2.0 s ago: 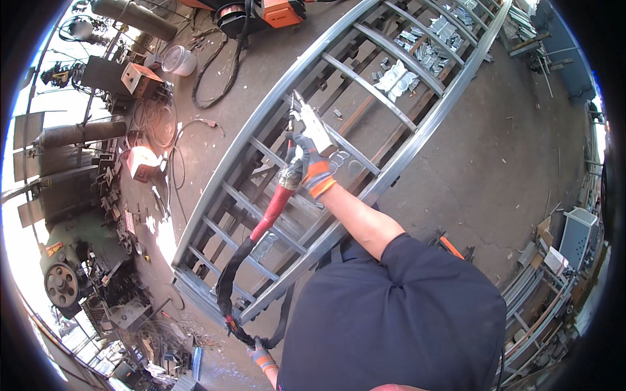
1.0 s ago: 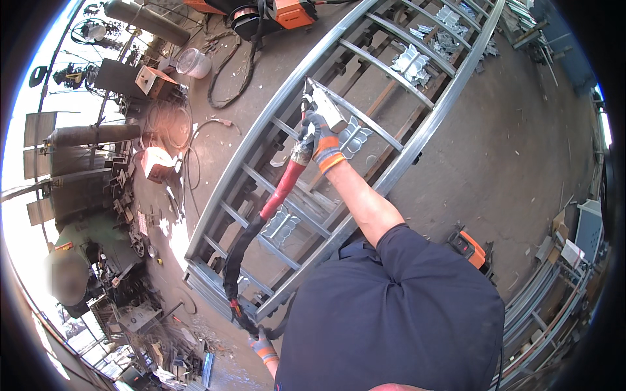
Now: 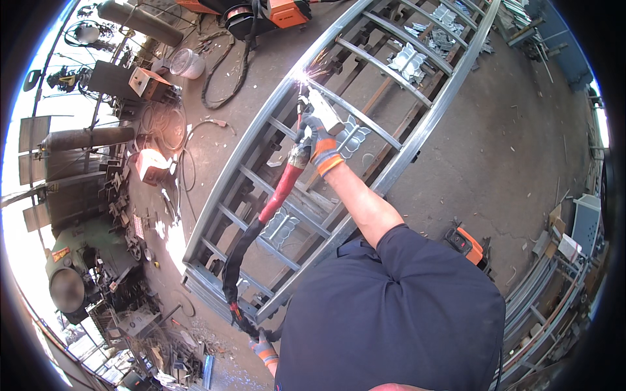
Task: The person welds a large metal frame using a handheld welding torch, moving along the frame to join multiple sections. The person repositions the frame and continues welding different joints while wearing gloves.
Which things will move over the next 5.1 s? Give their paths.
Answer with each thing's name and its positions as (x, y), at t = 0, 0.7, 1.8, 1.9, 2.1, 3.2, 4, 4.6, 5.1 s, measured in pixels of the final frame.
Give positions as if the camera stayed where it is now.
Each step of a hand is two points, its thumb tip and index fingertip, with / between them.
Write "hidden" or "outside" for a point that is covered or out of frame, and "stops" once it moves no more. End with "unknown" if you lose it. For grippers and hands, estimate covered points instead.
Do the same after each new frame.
handheld welding torch: (321, 111) (314, 123) (289, 155) (289, 155) (289, 155) (286, 160) (259, 111) (215, 254) (228, 238)
red and black torch cable: (235, 259) (229, 266) (224, 287) (224, 287) (223, 288) (221, 286) (265, 268) (361, 211) (365, 199)
left hand: (260, 328)/(259, 328) (258, 332)/(254, 333) (251, 343)/(256, 347) (251, 342)/(257, 347) (252, 344)/(255, 347) (250, 342)/(252, 345) (277, 334)/(274, 335) (357, 250)/(357, 240) (375, 234)/(376, 225)
right hand: (306, 115)/(305, 121) (298, 130)/(293, 130) (271, 165)/(268, 167) (271, 165)/(268, 167) (273, 166)/(273, 165) (269, 169)/(270, 171) (244, 132)/(245, 126) (228, 246)/(211, 245) (238, 231)/(220, 232)

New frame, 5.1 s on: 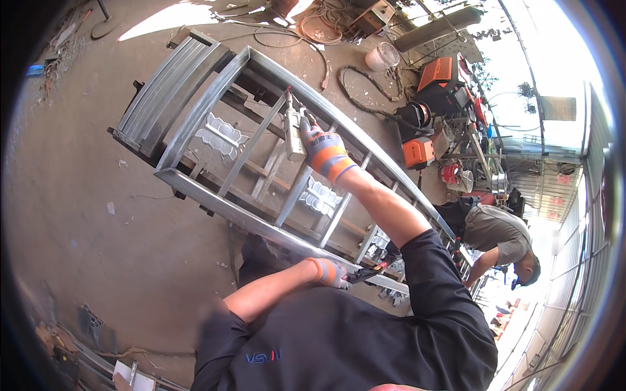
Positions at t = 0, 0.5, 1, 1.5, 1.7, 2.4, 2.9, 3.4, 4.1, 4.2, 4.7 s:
handheld welding torch: (294, 130) (294, 129) (295, 128) (295, 128) (296, 128) (300, 131) (323, 162) (340, 167) stops
red and black torch cable: (373, 271) (374, 270) (375, 269) (374, 270) (374, 270) (375, 272) (386, 280) (392, 284) stops
left hand: (350, 288)/(339, 282) (350, 286)/(339, 280) (352, 286)/(343, 279) (348, 286)/(342, 280) (348, 286)/(343, 280) (351, 288)/(342, 281) (359, 293)/(356, 285) (368, 297)/(362, 289) stops
right hand: (308, 147)/(304, 121) (310, 145)/(306, 119) (309, 144)/(307, 122) (308, 145)/(307, 121) (308, 144)/(308, 120) (309, 148)/(311, 122) (338, 182)/(332, 146) (353, 181)/(351, 154) stops

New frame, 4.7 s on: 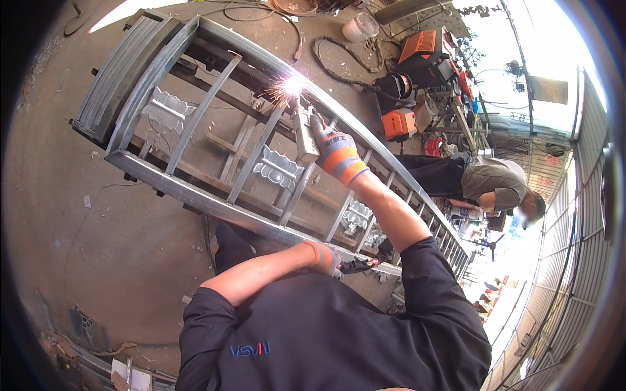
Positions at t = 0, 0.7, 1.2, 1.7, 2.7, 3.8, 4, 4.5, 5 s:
handheld welding torch: (305, 132) (309, 135) (326, 164) (344, 161) (343, 162) (347, 162) (349, 163) (458, 178) (573, 250)
red and black torch cable: (367, 264) (364, 266) (379, 273) (399, 273) (397, 270) (397, 272) (395, 272) (393, 260) (244, 158)
left hand: (341, 278)/(333, 268) (336, 278)/(330, 269) (357, 285)/(344, 279) (384, 286)/(366, 281) (382, 285)/(366, 280) (382, 286)/(364, 281) (379, 286)/(364, 281) (342, 293)/(333, 287) (200, 237)/(202, 222)
right hand: (316, 151)/(314, 118) (321, 155)/(319, 123) (341, 189)/(335, 150) (357, 180)/(353, 150) (356, 174)/(353, 149) (358, 179)/(355, 150) (363, 177)/(358, 151) (435, 197)/(451, 175) (556, 265)/(573, 236)

